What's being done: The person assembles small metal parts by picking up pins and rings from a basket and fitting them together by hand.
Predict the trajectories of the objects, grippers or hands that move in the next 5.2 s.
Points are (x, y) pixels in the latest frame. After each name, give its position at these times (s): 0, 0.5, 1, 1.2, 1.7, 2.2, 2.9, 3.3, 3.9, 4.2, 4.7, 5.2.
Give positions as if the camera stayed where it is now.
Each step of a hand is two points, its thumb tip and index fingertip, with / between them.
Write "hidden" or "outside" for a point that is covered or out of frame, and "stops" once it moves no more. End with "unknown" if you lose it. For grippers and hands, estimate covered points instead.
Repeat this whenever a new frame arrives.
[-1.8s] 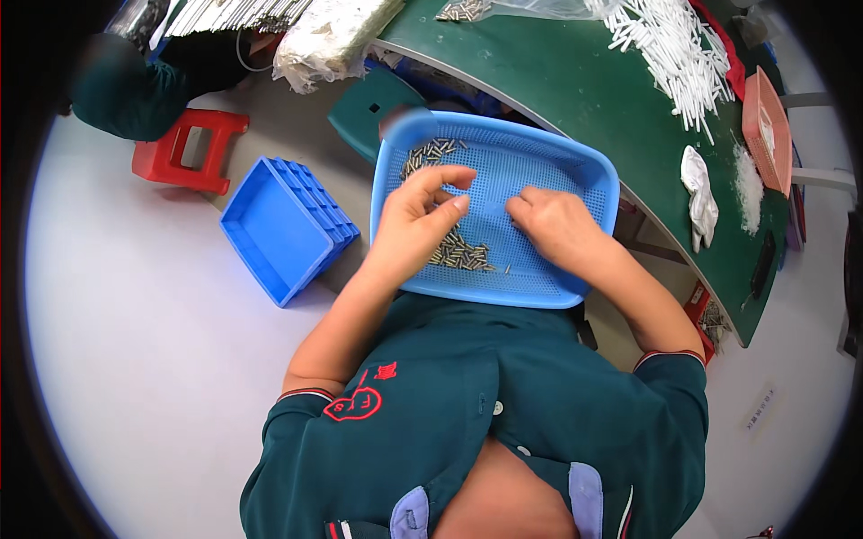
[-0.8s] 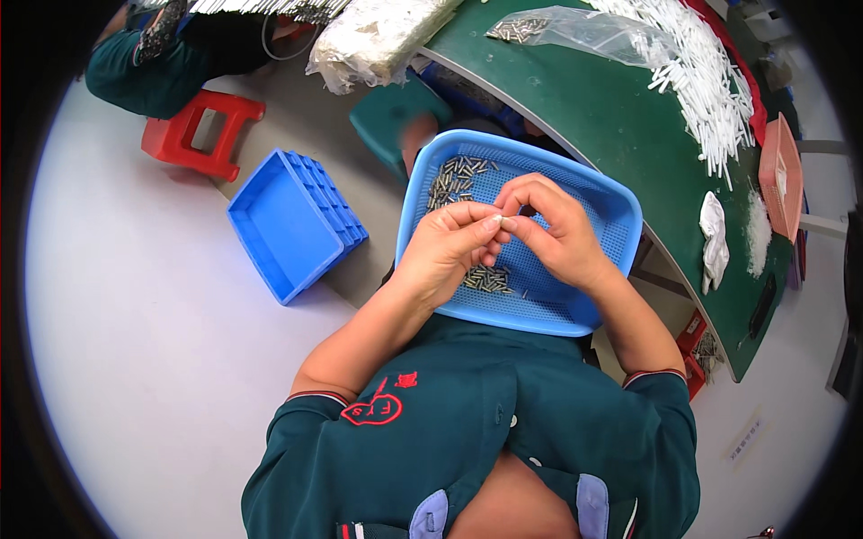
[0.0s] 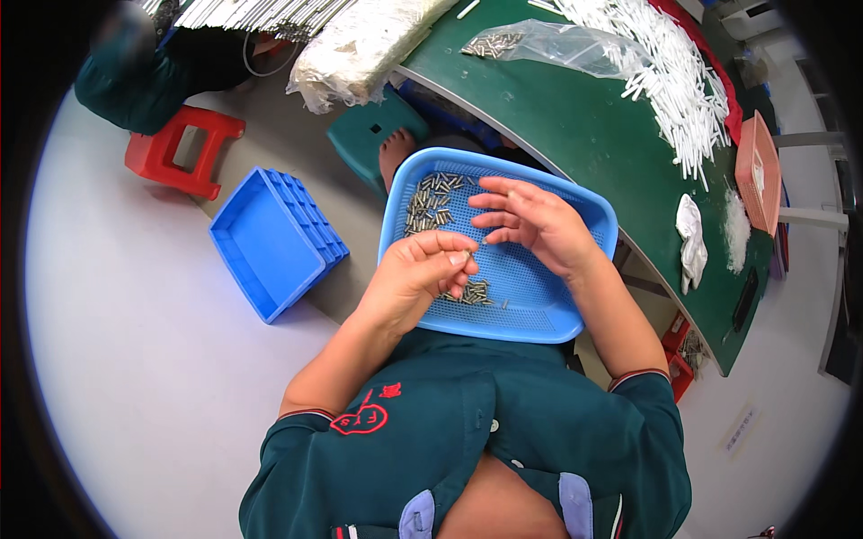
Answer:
small metal ring: (469, 253) (477, 272) (489, 242) (490, 231) (495, 240) (493, 243) (499, 246) (490, 251) (508, 249) (497, 250) (504, 260) (490, 259)
small metal pin: hidden hidden hidden hidden (493, 224) (493, 242) (497, 248) (480, 252) (505, 246) (494, 247) (498, 259) (491, 258)
left hand: (460, 254)/(472, 246) (463, 266)/(477, 257) (477, 242)/(482, 229) (465, 233)/(468, 220) (463, 240)/(466, 228) (483, 249)/(483, 232) (488, 248)/(492, 235) (467, 255)/(472, 238) (491, 251)/(495, 238) (483, 251)/(487, 239) (486, 249)/(493, 254) (478, 255)/(488, 249)
right hand: (516, 190)/(482, 183) (449, 233)/(443, 219) (486, 243)/(486, 231) (483, 231)/(485, 216) (502, 224)/(492, 215) (502, 245)/(502, 239) (501, 257)/(506, 248) (483, 262)/(491, 254) (511, 251)/(511, 247) (501, 251)/(503, 248) (498, 262)/(505, 249) (504, 266)/(508, 255)

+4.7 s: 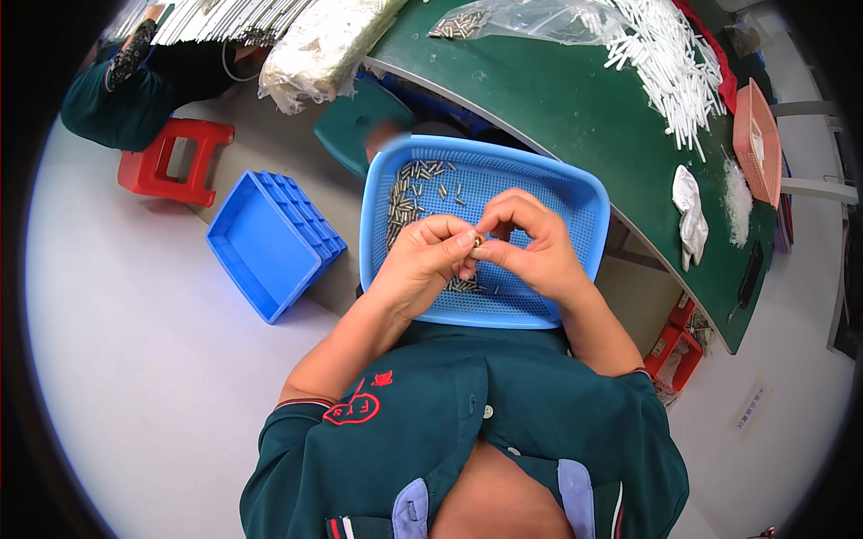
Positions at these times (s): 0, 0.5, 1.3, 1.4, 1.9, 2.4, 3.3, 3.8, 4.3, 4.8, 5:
small metal ring: (477, 241) (470, 242) (453, 233) (460, 232) (459, 234) (458, 234) (458, 232) (460, 241) (446, 236) stops
small metal pin: (480, 241) (472, 241) (469, 212) (467, 225) (463, 233) hidden hidden hidden hidden hidden hidden
left hand: (466, 232)/(475, 236) (459, 239)/(470, 232) (443, 231)/(448, 223) (447, 231)/(452, 226) (447, 228)/(457, 228) (449, 236)/(457, 225) (444, 230)/(451, 226) (446, 233)/(457, 236) (436, 232)/(442, 224) stops
right hand: (480, 245)/(486, 230) (487, 248)/(490, 237) (472, 211)/(475, 211) (477, 219)/(476, 221) (467, 236)/(468, 226) (477, 220)/(472, 206) (471, 226)/(477, 224) (465, 244)/(470, 235) (461, 210)/(457, 196) (460, 198)/(461, 190) (469, 216)/(469, 214)

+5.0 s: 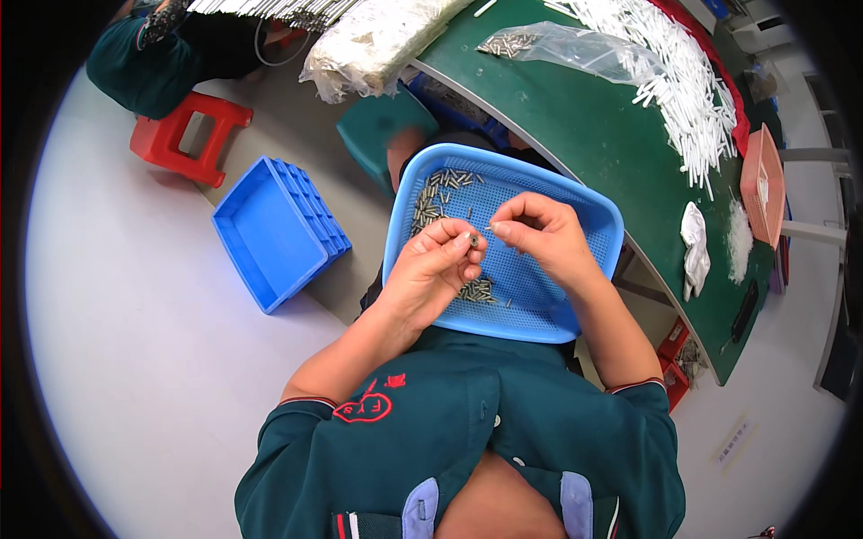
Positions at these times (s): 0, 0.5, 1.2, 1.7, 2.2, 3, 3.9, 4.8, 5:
small metal ring: (473, 240) (480, 247) (462, 220) (477, 240) (481, 243) (468, 242) (480, 258) (476, 251) (477, 247)
small metal pin: (488, 226) (482, 247) hidden hidden hidden hidden hidden hidden hidden
small metal pin: hidden hidden hidden (498, 230) (486, 241) hidden hidden hidden hidden
left hand: (463, 235)/(470, 234) (469, 240)/(476, 241) (452, 217)/(459, 210) (468, 234)/(474, 230) (470, 235)/(476, 236) (458, 237)/(462, 230) (471, 252)/(479, 248) (468, 244)/(472, 244) (466, 238)/(471, 245)
right hand: (496, 227)/(495, 226) (486, 250)/(489, 240) (486, 235)/(486, 226) (504, 231)/(504, 228) (492, 248)/(492, 238) (484, 212)/(477, 197) (476, 224)/(472, 214) (491, 254)/(498, 247) (488, 254)/(493, 243)

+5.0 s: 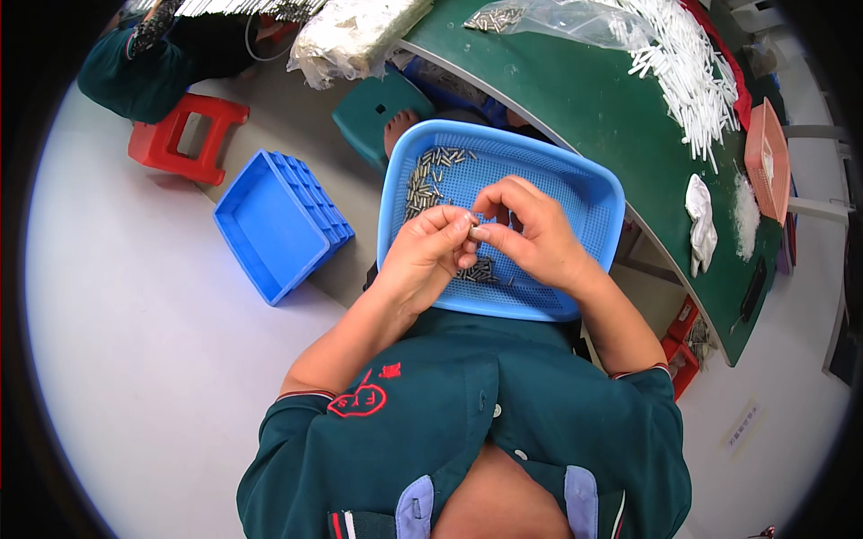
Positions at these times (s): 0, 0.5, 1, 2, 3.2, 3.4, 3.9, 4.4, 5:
small metal ring: (473, 224) (454, 199) (458, 207) (473, 222) (464, 200) (459, 193) (452, 202) (460, 210) (476, 219)
small metal pin: (476, 225) (463, 199) hidden hidden hidden hidden hidden hidden hidden
small metal pin: hidden hidden hidden (478, 219) (467, 203) (467, 196) hidden hidden hidden
left hand: (461, 215)/(467, 222) (443, 195)/(454, 188) (447, 200)/(455, 198) (462, 214)/(470, 216) (457, 193)/(469, 189) (446, 187)/(455, 181) (439, 187)/(447, 189) (448, 209)/(456, 195) (465, 215)/(471, 207)
right hand: (484, 230)/(488, 218) (478, 210)/(484, 200) (470, 232)/(473, 228) (483, 217)/(484, 217) (478, 208)/(484, 198) (478, 203)/(480, 194) (474, 217)/(475, 204) (461, 232)/(460, 227) (503, 219)/(504, 214)

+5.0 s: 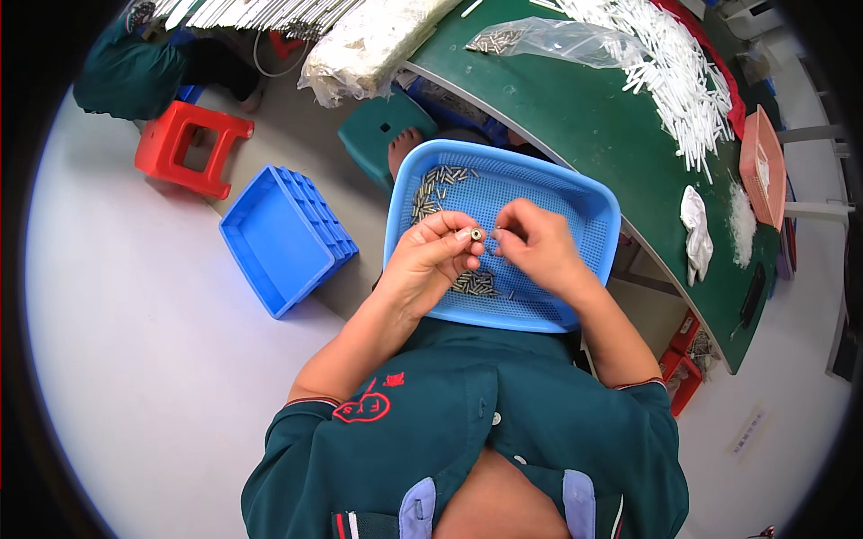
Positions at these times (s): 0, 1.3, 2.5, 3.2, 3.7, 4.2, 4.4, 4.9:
small metal ring: (476, 234) (482, 226) (482, 238) (489, 247) (489, 233) (478, 227) (475, 224) (483, 237)
left hand: (466, 230)/(471, 223) (473, 214)/(487, 214) (471, 234)/(481, 226) (482, 241)/(488, 240) (479, 224)/(489, 225) (466, 222)/(471, 217) (466, 219)/(469, 216) (472, 229)/(479, 229)
right hand: (502, 234)/(503, 229) (489, 229)/(500, 221) (508, 237)/(507, 233) (499, 247)/(503, 243) (501, 239)/(505, 230) (503, 271)/(503, 269) (502, 271)/(502, 269) (495, 272)/(496, 268)

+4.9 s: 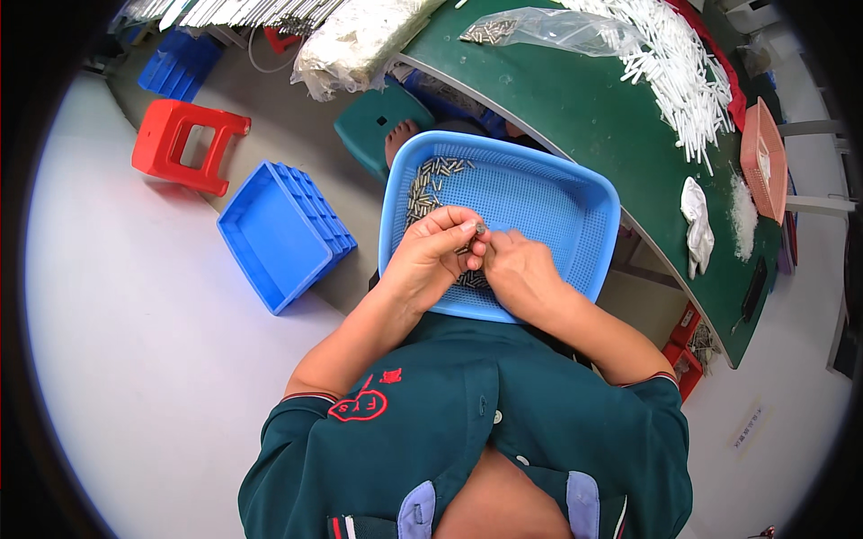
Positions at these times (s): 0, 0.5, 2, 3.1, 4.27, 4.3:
right hand: (493, 265)/(494, 260) (509, 231)/(509, 223) (503, 244)/(505, 228) (516, 247)/(516, 242) (503, 244)/(505, 238) (503, 244)/(506, 238)

